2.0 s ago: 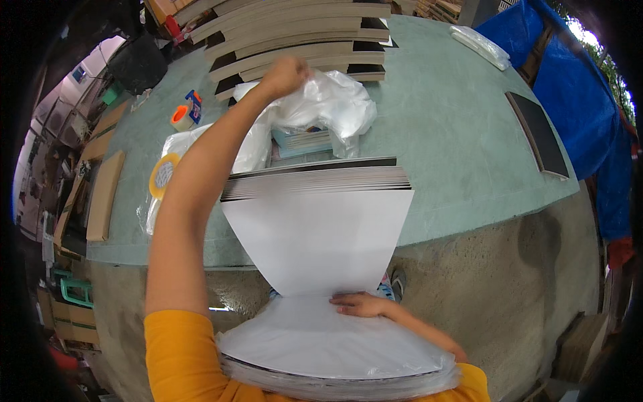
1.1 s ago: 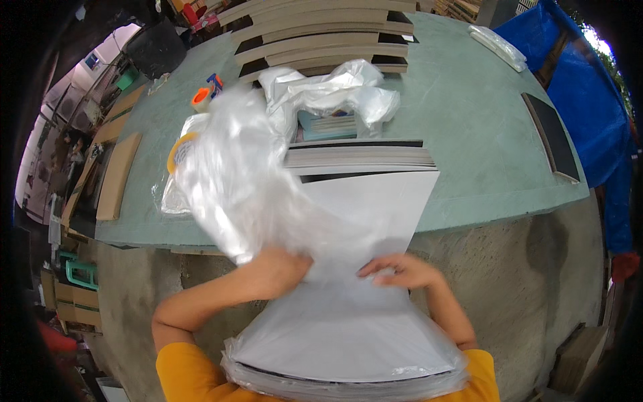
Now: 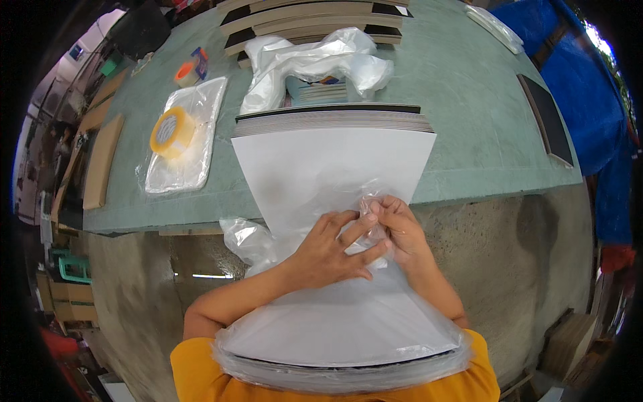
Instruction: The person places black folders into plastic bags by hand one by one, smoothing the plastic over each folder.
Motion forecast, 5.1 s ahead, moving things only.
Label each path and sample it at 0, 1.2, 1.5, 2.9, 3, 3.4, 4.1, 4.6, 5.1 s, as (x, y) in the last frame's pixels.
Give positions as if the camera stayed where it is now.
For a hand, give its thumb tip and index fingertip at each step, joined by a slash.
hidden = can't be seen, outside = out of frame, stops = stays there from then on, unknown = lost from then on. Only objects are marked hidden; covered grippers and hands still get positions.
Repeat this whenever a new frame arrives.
bunch of clear plastic bags: (271, 244) (260, 240) (196, 218) (195, 197) (195, 215) (224, 232) (249, 259) (257, 255) (318, 201)
clear plastic bag: hidden (349, 201) (278, 205) (329, 229) (325, 238) (311, 175) (349, 308) (348, 327) (335, 323)
black and white folder: (332, 176) (332, 176) (332, 176) (332, 176) (332, 176) (324, 190) (349, 307) (346, 329) (335, 319)
left hand: (363, 276)/(369, 244) (238, 204)/(232, 198) (292, 239)/(275, 215) (259, 251)/(260, 240) (258, 267)/(259, 256) (216, 175)/(224, 136) (280, 258)/(280, 257) (324, 306)/(326, 301) (327, 213)/(311, 141)
right hand: (383, 201)/(372, 203) (404, 191)/(399, 204) (362, 224)/(359, 224) (419, 243)/(413, 236) (416, 218)/(415, 208) (445, 169)/(436, 126) (394, 249)/(391, 245) (366, 315)/(344, 296) (350, 215)/(350, 194)

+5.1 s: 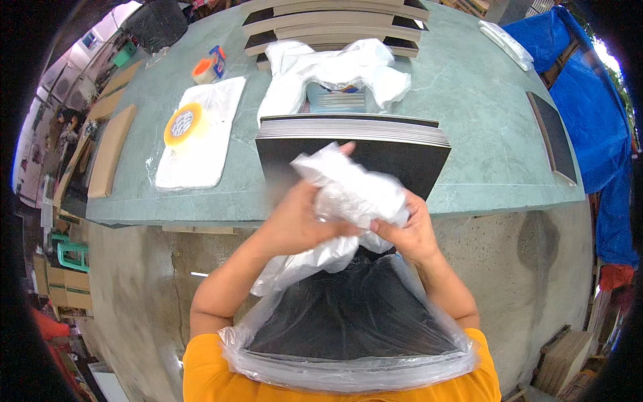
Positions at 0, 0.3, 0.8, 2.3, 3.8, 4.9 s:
bunch of clear plastic bags: (342, 206) (332, 228) (334, 205) (238, 258) (214, 215) (258, 229)
clear plastic bag: hidden hidden hidden (376, 230) (346, 223) (390, 234)
left hand: (351, 218)/(340, 147) (320, 215)/(323, 162) (380, 254)/(378, 198) (185, 230)/(185, 226) (360, 282)/(357, 259) (309, 307)/(314, 298)
right hand: (371, 221)/(372, 202) (375, 265)/(375, 244) (370, 233)/(372, 240) (451, 207)/(443, 205) (383, 248)/(380, 228) (430, 221)/(418, 194)

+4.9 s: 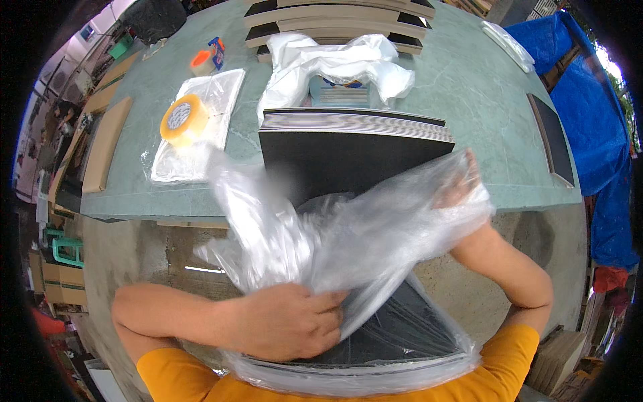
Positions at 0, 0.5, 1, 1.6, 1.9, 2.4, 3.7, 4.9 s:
bunch of clear plastic bags: (256, 226) (224, 182) (244, 177) (256, 221) (236, 273) (243, 287) (253, 238) (260, 226)
clear plastic bag: (392, 231) (366, 207) (372, 213) (360, 199) (345, 239) (356, 269) (353, 285) (351, 314)
black and white folder: (347, 169) (347, 169) (347, 169) (367, 197) (348, 234) (351, 270) (352, 284) (351, 314)
left hand: (309, 306)/(314, 297) (280, 259)/(273, 240) (268, 254)/(262, 241) (234, 181)/(256, 146) (253, 238)/(261, 228) (263, 279)/(275, 272) (286, 275)/(294, 266) (354, 235)/(354, 203)
right hand: (431, 219)/(420, 191) (433, 218)/(419, 190) (476, 189)/(477, 176) (469, 203)/(468, 178) (440, 240)/(432, 223) (394, 266)/(394, 266) (431, 257)/(423, 261) (372, 232)/(372, 203)

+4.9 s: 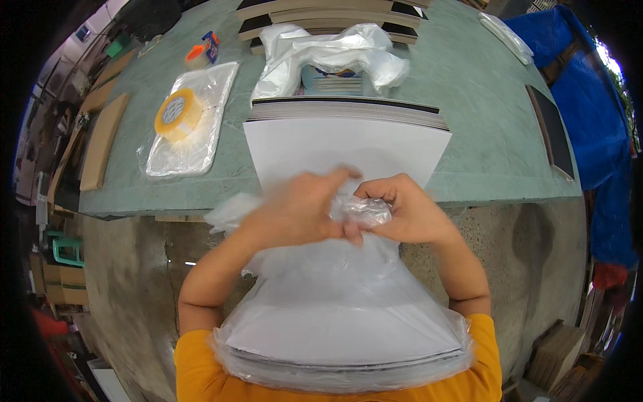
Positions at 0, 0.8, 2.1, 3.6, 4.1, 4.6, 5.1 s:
bunch of clear plastic bags: (251, 216) (342, 188) (273, 237) (252, 192) (227, 212) (216, 237) (251, 250)
clear plastic bag: hidden hidden (352, 206) (389, 226) (327, 177) (339, 197) (342, 306)
black and white folder: (347, 156) (347, 156) (347, 156) (347, 156) (335, 186) (331, 207) (342, 305)
left hand: (347, 225)/(347, 193) (328, 199)/(318, 194) (317, 213)/(307, 209) (304, 268)/(307, 260) (212, 154)/(222, 114) (228, 190)/(239, 167) (289, 243)/(285, 239)
right hand: (365, 221)/(365, 192) (372, 207)/(368, 209) (396, 192)/(392, 203) (439, 212)/(434, 202) (448, 177)/(442, 137) (473, 207)/(468, 192) (398, 243)/(394, 241)

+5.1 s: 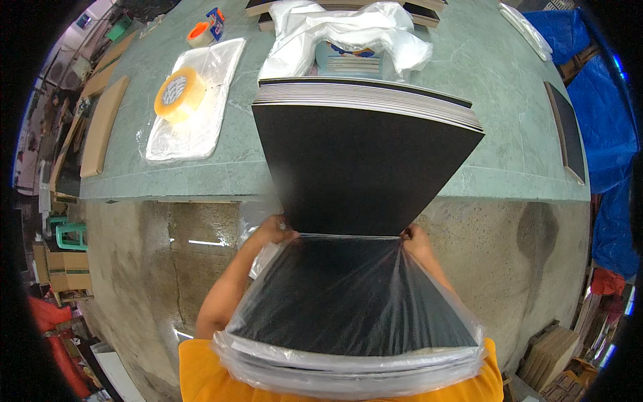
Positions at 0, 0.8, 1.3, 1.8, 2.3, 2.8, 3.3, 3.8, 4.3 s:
bunch of clear plastic bags: (257, 236) (301, 230) (337, 219) (333, 244) (220, 226) (325, 272) (247, 211) (227, 194) (242, 223)
black and white folder: (350, 296) (351, 310) stops
clear plastic bag: hidden hidden hidden hidden (277, 179) (380, 240) (381, 179) (425, 190) (363, 165)
black and white folder: (357, 169) (357, 169) (357, 169) (357, 169) (357, 169) (357, 169) (357, 169) (357, 169) (369, 185)
left hand: (297, 230)/(293, 225) (373, 185)/(372, 184) (355, 206)/(345, 197) (356, 212)/(338, 200) (326, 223)/(315, 203) (373, 226)/(375, 230) (326, 229)/(321, 223) (312, 229)/(303, 210) (248, 153)/(272, 108)
right hand: (409, 234)/(405, 232) (354, 238)/(351, 232) (377, 237)/(377, 200) (383, 211)/(386, 217) (373, 220)/(374, 213) (406, 197)/(392, 190) (460, 228)/(465, 201) (515, 158)/(520, 133) (496, 185)/(491, 151)

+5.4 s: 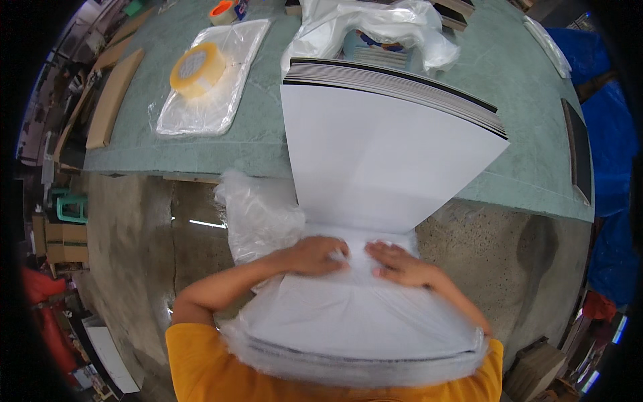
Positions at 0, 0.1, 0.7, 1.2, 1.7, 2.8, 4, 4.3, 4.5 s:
bunch of clear plastic bags: (256, 221) (252, 215) (358, 177) (382, 188) (369, 192) (232, 206) (301, 246) (308, 169) (254, 140)
clear plastic bag: hidden hidden hidden hidden hidden (396, 210) (357, 260) (393, 246) (385, 191)
left hand: (339, 270)/(342, 260) (338, 239)/(335, 229) (347, 159)/(335, 110) (341, 162)/(345, 127) (386, 217)/(391, 195) (184, 172)/(185, 167) (341, 166)/(344, 191) (374, 286)/(362, 274) (327, 210)/(327, 194)
right hand: (376, 278)/(369, 253) (377, 261)/(378, 243) (396, 247)/(386, 220) (421, 205)/(428, 209) (427, 193)/(426, 202) (479, 203)/(469, 195) (429, 326)/(411, 313) (432, 277)/(437, 258) (455, 231)/(464, 219)

